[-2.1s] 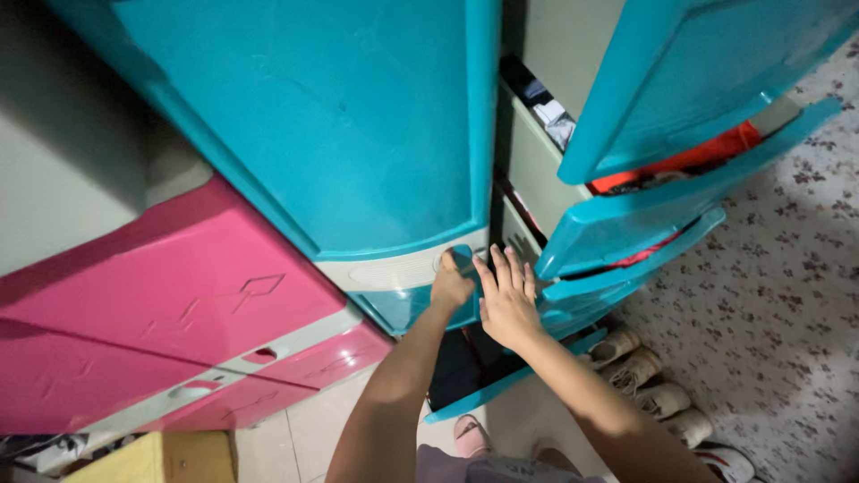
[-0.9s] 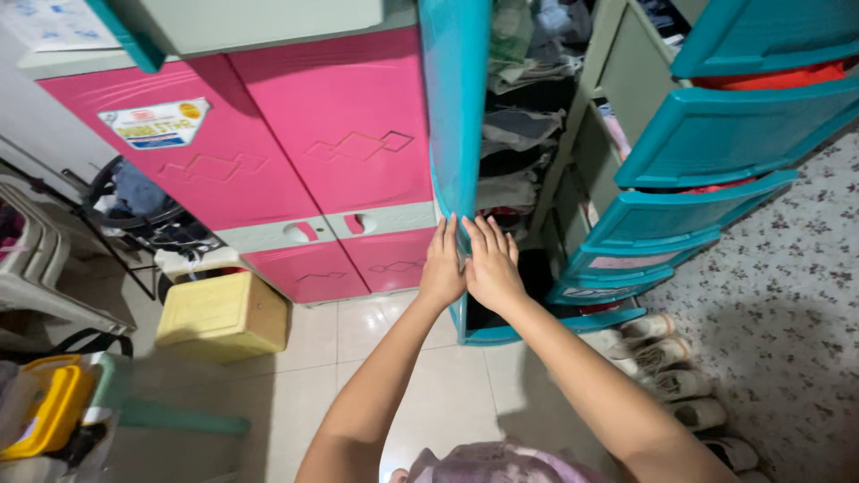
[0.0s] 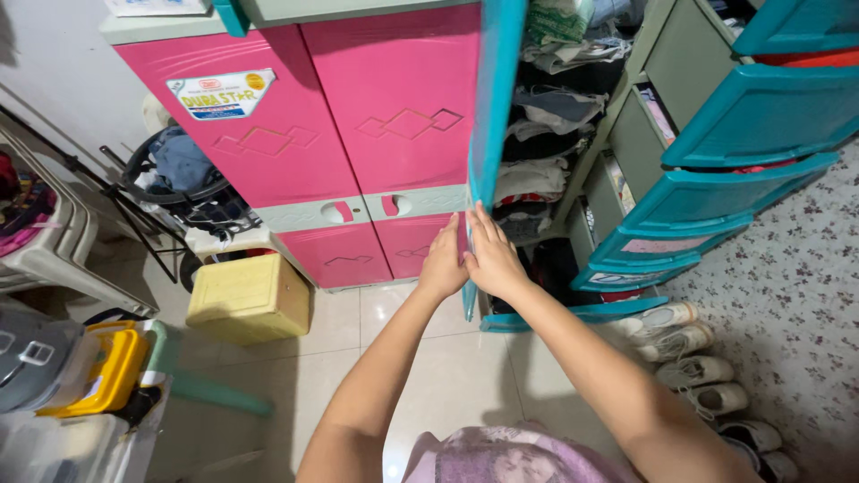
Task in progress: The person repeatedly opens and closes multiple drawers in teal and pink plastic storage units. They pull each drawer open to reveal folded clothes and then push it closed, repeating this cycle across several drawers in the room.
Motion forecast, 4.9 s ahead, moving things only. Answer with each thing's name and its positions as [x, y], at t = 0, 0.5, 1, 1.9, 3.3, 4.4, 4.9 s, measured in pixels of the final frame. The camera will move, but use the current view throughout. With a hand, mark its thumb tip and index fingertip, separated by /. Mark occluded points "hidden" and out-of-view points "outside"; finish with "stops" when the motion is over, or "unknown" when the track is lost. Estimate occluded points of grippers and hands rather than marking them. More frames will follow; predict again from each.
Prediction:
teal cabinet door: [489, 134] [309, 153] stops
pink cabinet door with sticker: [268, 154] [268, 154] [268, 154] [276, 154] [207, 114] [61, 132] [35, 157]
plain pink cabinet door: [403, 141] [403, 141] [403, 141] [430, 140] [376, 107] [353, 153] [353, 153]
left hand: [469, 257]/[454, 214] [373, 291]/[353, 252] [357, 292]/[343, 269] [363, 210]/[363, 213] [294, 67]/[274, 32] [152, 153]/[131, 129] [23, 191]/outside
right hand: [467, 256]/[472, 209] [369, 291]/[365, 244] [355, 281]/[350, 244] [367, 212]/[368, 212] [292, 67]/[285, 47] [161, 150]/[148, 142] [35, 188]/outside

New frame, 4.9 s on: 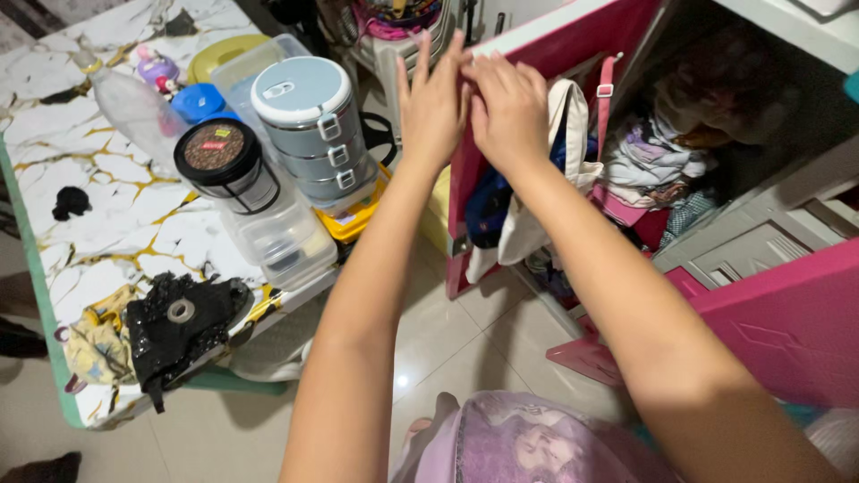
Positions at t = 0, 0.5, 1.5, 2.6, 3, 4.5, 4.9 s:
pink cabinet door with sticker: [537, 134] [528, 139] [432, 199] stops
plain pink cabinet door: [758, 329] [758, 329] outside outside outside outside outside
left hand: [464, 86]/[464, 47] [454, 67]/[440, 15] [844, 253]/[849, 242] outside outside [599, 380]/[608, 362] [597, 366]/[603, 352]
right hand: [478, 101]/[471, 68] [469, 88]/[454, 48] [853, 284]/outside outside outside [599, 385]/[617, 374] [612, 367]/[630, 354]

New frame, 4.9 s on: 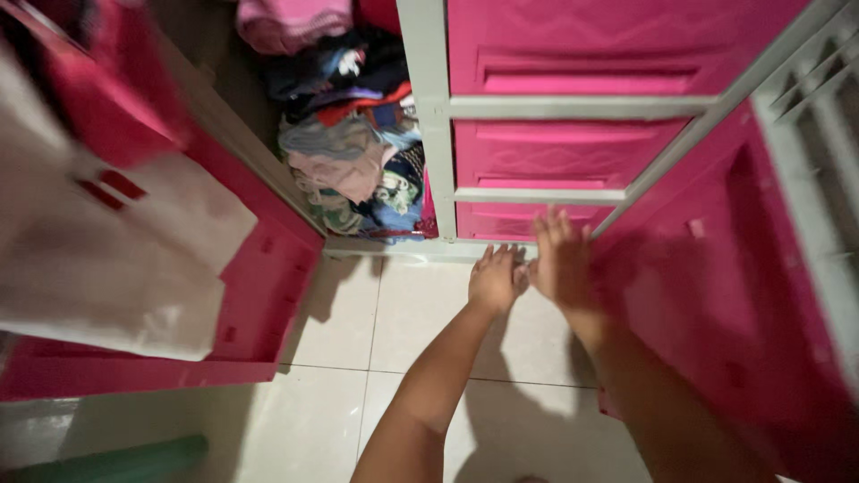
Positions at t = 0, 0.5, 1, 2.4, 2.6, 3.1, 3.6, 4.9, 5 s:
pink drawer with patterned clothes: [517, 221] [517, 221] [521, 217] [534, 308] [527, 320] [543, 361] stops
pink drawer with blue clothes: [557, 154] [557, 154] [557, 154] [557, 154] [557, 154] [557, 154] [557, 154] [567, 171] [568, 175]
left hand: [522, 271]/[512, 245] [507, 242]/[530, 217] [505, 233]/[502, 228] [523, 354]/[515, 324] [520, 374]/[512, 344] [535, 264]/[528, 249] [532, 196]/[543, 165] [547, 176]/[537, 128] [546, 181]/[538, 137]
right hand: [539, 254]/[543, 213] [557, 222]/[550, 185] [549, 222]/[547, 188] [548, 365]/[538, 322] [551, 382]/[537, 345] [563, 247]/[568, 201] [554, 153]/[561, 81] [551, 165]/[556, 127] [554, 169]/[556, 136]

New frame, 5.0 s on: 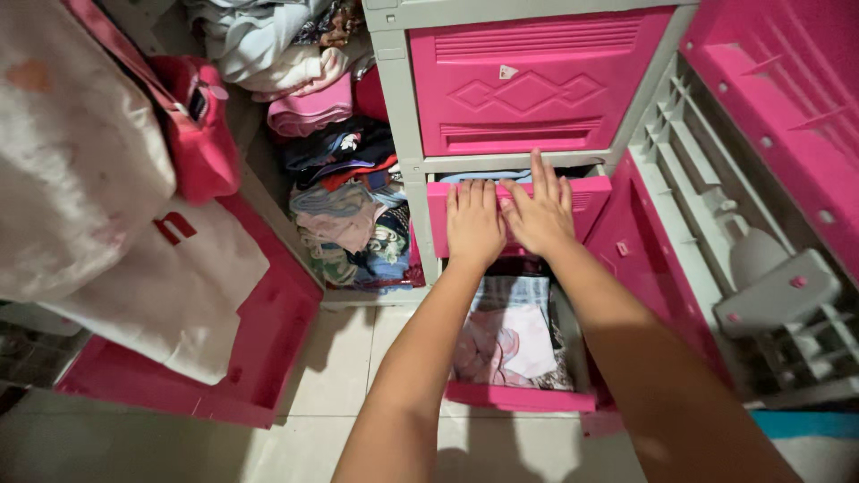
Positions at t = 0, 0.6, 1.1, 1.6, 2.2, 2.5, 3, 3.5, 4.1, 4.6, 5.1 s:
pink drawer with blue clothes: [518, 211] [525, 256] [530, 265] [523, 272] stops
pink drawer with gray clothes: [526, 87] [526, 87] [526, 87] [526, 87] [526, 87] [524, 84] [522, 86] [541, 111] [539, 111] [550, 92] [553, 149]
left hand: [500, 212]/[489, 181] [512, 285]/[501, 263] [516, 276]/[502, 286] [498, 261]/[487, 253] [492, 107]/[521, 54] [505, 105]/[519, 55] [501, 114]/[515, 70] [524, 143]/[523, 62] [515, 81]/[501, 60] [529, 79]/[510, 60] [555, 216]/[514, 176]
right hand: [505, 204]/[504, 181] [519, 286]/[517, 258] [537, 297]/[535, 286] [528, 281]/[532, 282] [537, 108]/[528, 57] [537, 107]/[531, 64] [538, 110]/[529, 68] [533, 153]/[551, 80] [525, 91]/[546, 60] [543, 109]/[554, 75] [570, 209]/[579, 170]

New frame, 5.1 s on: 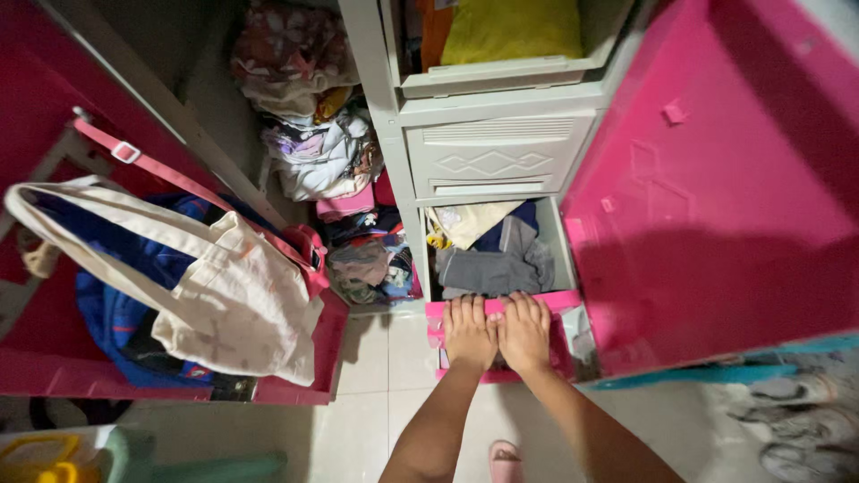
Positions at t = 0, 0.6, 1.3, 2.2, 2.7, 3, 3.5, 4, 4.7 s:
pink drawer with gray clothes: [497, 268] [503, 287] [507, 323] stops
gray drawer with diamond pattern: [494, 158] [494, 158] [495, 168] [496, 168] [497, 186] [505, 178] [505, 179] [506, 218] [507, 251]
left hand: [494, 317]/[477, 295] [493, 323]/[479, 302] [479, 197]/[477, 194] [473, 194]/[475, 180] [472, 205]/[472, 194] [479, 235]/[469, 223] [487, 200]/[483, 158] [496, 277]/[485, 252] [504, 181]/[499, 148]
right hand: [499, 317]/[503, 298] [506, 325]/[509, 289] [492, 200]/[494, 156] [488, 177]/[513, 125] [495, 183]/[515, 138] [506, 205]/[523, 151] [511, 191]/[516, 159] [522, 282]/[520, 255] [509, 179]/[516, 146]

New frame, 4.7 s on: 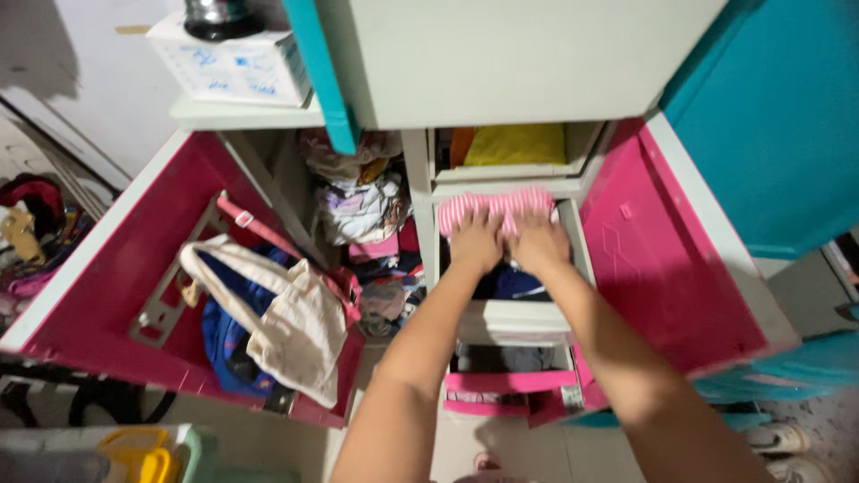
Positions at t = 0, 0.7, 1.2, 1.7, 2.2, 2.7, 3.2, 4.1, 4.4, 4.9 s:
gray drawer with missing front: [510, 150] [510, 151] [522, 171] [535, 219] [535, 228] [535, 228] hidden hidden hidden hidden
left hand: [505, 240]/[502, 215] [503, 187]/[491, 157] [506, 230]/[496, 200] [511, 302]/[504, 269] [508, 367]/[502, 319] outside/[407, 474] outside outside unknown
right hand: [510, 238]/[516, 213] [501, 187]/[508, 158] [506, 231]/[514, 202] [517, 307]/[529, 268] [515, 371]/[529, 313] outside/[436, 451] outside unknown

